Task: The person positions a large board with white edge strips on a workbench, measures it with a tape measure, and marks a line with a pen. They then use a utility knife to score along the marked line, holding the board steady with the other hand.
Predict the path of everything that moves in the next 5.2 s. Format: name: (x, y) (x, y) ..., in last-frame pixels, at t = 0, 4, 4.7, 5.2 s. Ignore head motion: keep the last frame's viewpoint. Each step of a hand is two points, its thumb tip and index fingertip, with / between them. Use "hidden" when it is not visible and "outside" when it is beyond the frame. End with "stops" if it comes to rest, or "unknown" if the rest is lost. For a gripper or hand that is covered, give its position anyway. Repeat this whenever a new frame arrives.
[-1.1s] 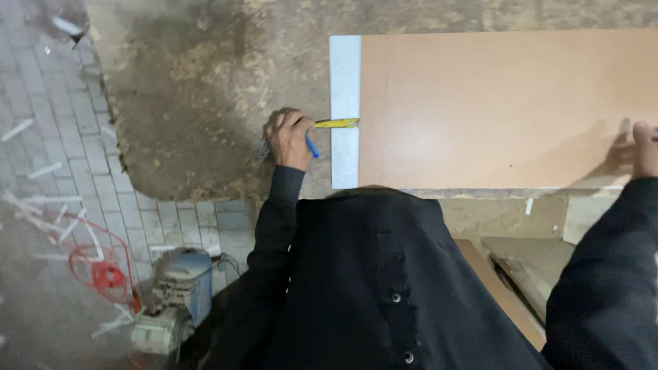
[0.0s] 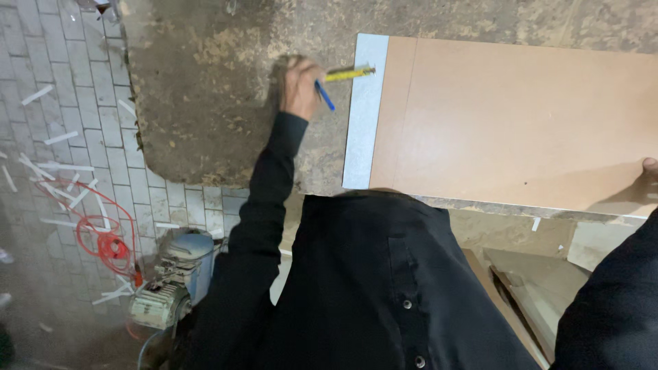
green tape measure: (308, 78) (257, 85) (252, 59) (270, 59)
blue pen: (324, 95) (246, 65) outside outside
left hand: (317, 79)/(322, 76) (236, 37)/(223, 29) (302, 31)/(275, 11) unknown
right hand: (634, 145)/(641, 145) (624, 200)/outside outside outside

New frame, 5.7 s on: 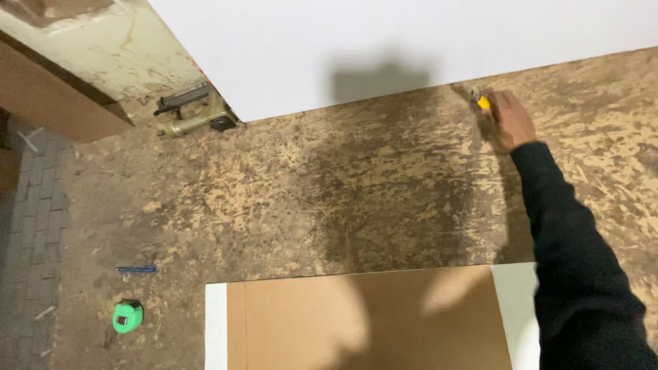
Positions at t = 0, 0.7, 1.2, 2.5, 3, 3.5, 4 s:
yellow utility knife: (484, 103) outside outside outside outside outside outside
left hand: (239, 340)/(209, 326) outside outside outside outside outside outside
right hand: (483, 107)/(485, 87) outside outside outside outside outside outside/(218, 350)

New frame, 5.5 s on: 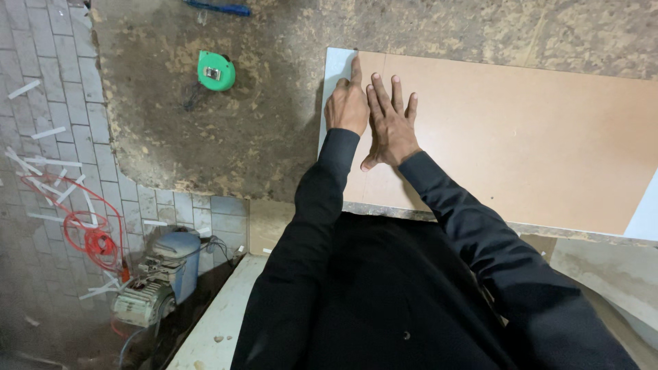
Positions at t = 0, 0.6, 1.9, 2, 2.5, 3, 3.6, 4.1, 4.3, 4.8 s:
yellow utility knife: (352, 87) (351, 118) (342, 236) (342, 239) (329, 154) (353, 85) (354, 88) (345, 173) (342, 200) (342, 237)
left hand: (361, 91)/(353, 55) (354, 126)/(353, 90) (345, 242)/(340, 212) (344, 243)/(338, 213) (334, 162)/(325, 131) (361, 93)/(354, 56) (361, 99)/(355, 63) (348, 183)/(347, 148) (346, 210)/(344, 178) (345, 241)/(341, 213)

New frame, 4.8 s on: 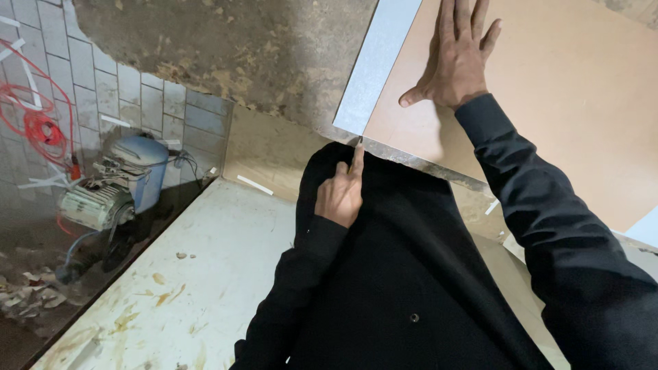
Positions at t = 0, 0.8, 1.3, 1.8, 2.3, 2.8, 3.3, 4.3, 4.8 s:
yellow utility knife: (350, 173) outside outside (379, 81) (348, 166) (353, 123) outside (364, 119) (344, 172)
left hand: (352, 178)/(356, 145) outside outside (378, 99)/(392, 50) (347, 174)/(355, 136) (355, 135)/(364, 91) outside (361, 130)/(375, 88) (344, 181)/(351, 144)

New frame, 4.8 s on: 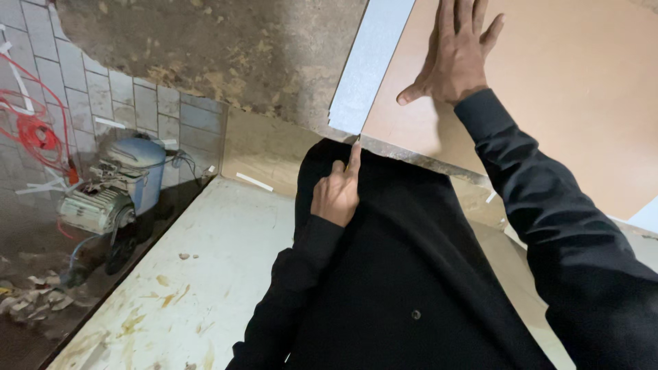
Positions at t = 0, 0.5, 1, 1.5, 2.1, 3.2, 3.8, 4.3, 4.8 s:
yellow utility knife: (347, 171) (476, 5) outside outside (357, 142) outside outside (458, 13) (360, 154)
left hand: (348, 180)/(353, 142) (398, 32)/outside outside (404, 20)/outside (352, 162)/(360, 123) outside outside (388, 64)/(403, 11) (352, 161)/(362, 124)

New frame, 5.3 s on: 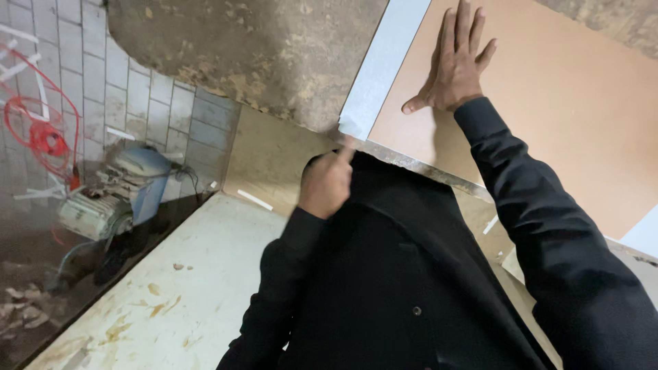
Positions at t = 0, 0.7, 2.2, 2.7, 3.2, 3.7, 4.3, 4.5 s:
yellow utility knife: (337, 164) (296, 92) (280, 82) stops
white strip: (387, 60) (387, 60) (377, 36) (410, 22) outside outside outside outside
left hand: (339, 163)/(343, 128) (327, 74)/(326, 49) (357, 82)/(350, 71) (427, 38)/outside (437, 6)/outside outside outside outside
right hand: (406, 113)/(457, 14) (404, 117)/(452, 10) (403, 116)/(451, 9) (468, 16)/(411, 22) outside outside outside outside

